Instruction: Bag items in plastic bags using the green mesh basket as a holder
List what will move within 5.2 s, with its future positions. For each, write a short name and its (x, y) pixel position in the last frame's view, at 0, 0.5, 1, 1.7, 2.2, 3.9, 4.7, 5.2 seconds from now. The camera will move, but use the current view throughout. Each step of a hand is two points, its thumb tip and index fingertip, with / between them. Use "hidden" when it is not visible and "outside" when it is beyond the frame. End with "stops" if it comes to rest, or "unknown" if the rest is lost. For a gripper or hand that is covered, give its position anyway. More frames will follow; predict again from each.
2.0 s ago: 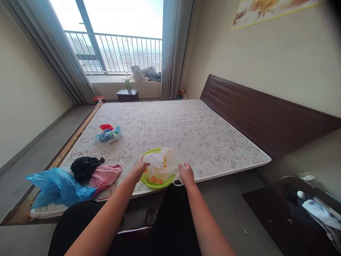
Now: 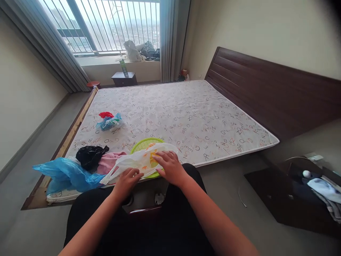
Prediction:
white plastic bag with orange print: (145, 161) (146, 162) (147, 157) (150, 159) (152, 169) (151, 159) (150, 167) (147, 164)
green mesh basket: (148, 158) (148, 158) (148, 158) (148, 158) (147, 169) (149, 160) (148, 167) (147, 166)
left hand: (138, 177)/(143, 175) (138, 177)/(138, 173) (132, 165)/(130, 165) unknown
right hand: (160, 167)/(156, 156) (163, 173)/(163, 174) (162, 162)/(162, 166) (166, 154)/(166, 146) (163, 150)/(161, 148) (173, 147)/(171, 151) (165, 161)/(165, 161) (165, 161)/(164, 161)

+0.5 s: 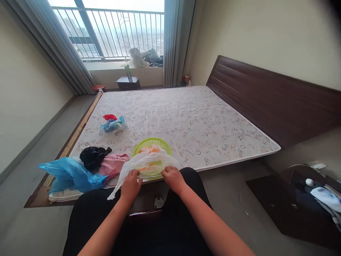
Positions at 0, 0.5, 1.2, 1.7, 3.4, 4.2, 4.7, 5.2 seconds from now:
white plastic bag with orange print: (148, 163) (149, 159) (152, 161) (153, 170) (153, 160) (152, 169) (149, 165) (146, 168)
green mesh basket: (152, 158) (152, 158) (152, 158) (150, 169) (152, 161) (151, 168) stops
left hand: (139, 178)/(140, 174) (134, 166)/(132, 166) unknown
right hand: (164, 175)/(164, 175) (164, 164)/(163, 167) (167, 156)/(168, 149) (164, 152)/(163, 150) (175, 149)/(173, 153) (167, 163)/(166, 163) (166, 163)/(166, 163) (163, 164)/(163, 165)

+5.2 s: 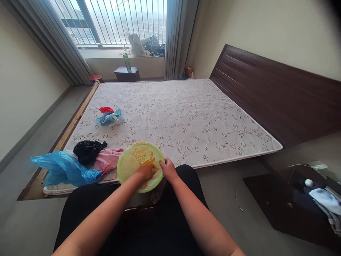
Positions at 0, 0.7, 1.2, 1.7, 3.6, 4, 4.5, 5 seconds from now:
white plastic bag with orange print: (141, 165) (138, 166) (142, 165) (145, 165) (146, 158) stops
green mesh basket: (141, 168) (138, 168) (142, 167) (145, 167) (148, 159) stops
left hand: (158, 171)/(157, 169) (149, 175)/(147, 162) unknown
right hand: (159, 161)/(159, 162) (155, 166)/(154, 164) (162, 163)/(160, 161) (164, 162)/(162, 161) (163, 160)/(166, 152) stops

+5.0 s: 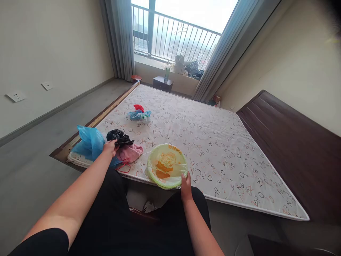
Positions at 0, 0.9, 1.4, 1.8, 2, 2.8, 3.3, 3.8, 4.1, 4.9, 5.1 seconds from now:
crumpled black plastic bag: (119, 138) (161, 185) (157, 185) (165, 194) (161, 189) (161, 190) (162, 190) (163, 189) (166, 176) (165, 166) (164, 165)
left hand: (118, 139)/(115, 139) (166, 198)/(164, 181) (154, 169)/(156, 171) (163, 186)/(170, 184) (168, 188)/(166, 182) (162, 178)/(177, 182) (158, 177)/(166, 175) (167, 193)/(169, 181) (157, 178)/(156, 171) (152, 173)/(154, 165) (153, 173)/(155, 165)
right hand: (183, 173)/(185, 169) (152, 197)/(150, 185) (146, 208)/(155, 187) (170, 188)/(171, 182) (164, 187)/(163, 182) (159, 201)/(153, 190) (160, 194)/(157, 195) (167, 192)/(163, 185) (173, 182)/(170, 173) (158, 169)/(160, 166) (160, 171)/(158, 168)

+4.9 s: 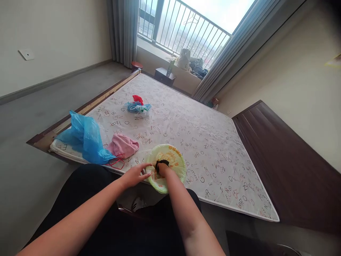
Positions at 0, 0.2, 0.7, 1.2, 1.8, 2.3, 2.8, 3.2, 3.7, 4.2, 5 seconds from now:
white plastic bag with orange print: (167, 164) (167, 164) (168, 169) (167, 172) (169, 172) (169, 178) (165, 187) (165, 190) (169, 184) (171, 172) (173, 175)
green mesh basket: (167, 169) (167, 169) (168, 171) (168, 173) (171, 173) (172, 178) (168, 184) (163, 190) (171, 177) (174, 173) (175, 177)
crumpled black plastic bag: (161, 166) (161, 165) (165, 172) stops
left hand: (150, 174)/(152, 165) (151, 175)/(153, 165) (151, 175)/(152, 164) (143, 162)/(139, 164) (136, 159)/(134, 164) (136, 154)/(145, 159) (148, 159)/(147, 159) (162, 179)/(167, 176) (164, 201)/(176, 202) (149, 164)/(148, 159) (152, 167)/(147, 167)
right hand: (154, 167)/(156, 165) (156, 170)/(155, 167) (185, 177)/(184, 173) (185, 179)/(182, 172) (185, 180)/(184, 172) (187, 183)/(186, 171) unknown

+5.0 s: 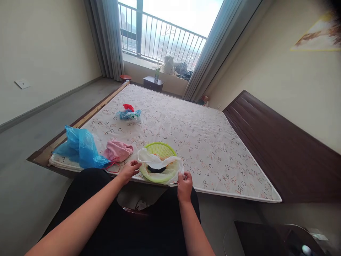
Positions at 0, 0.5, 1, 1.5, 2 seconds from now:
right hand: (179, 172)/(181, 175) (173, 171)/(184, 159) (162, 184)/(162, 183) (166, 181)/(168, 179) (169, 180)/(170, 177)

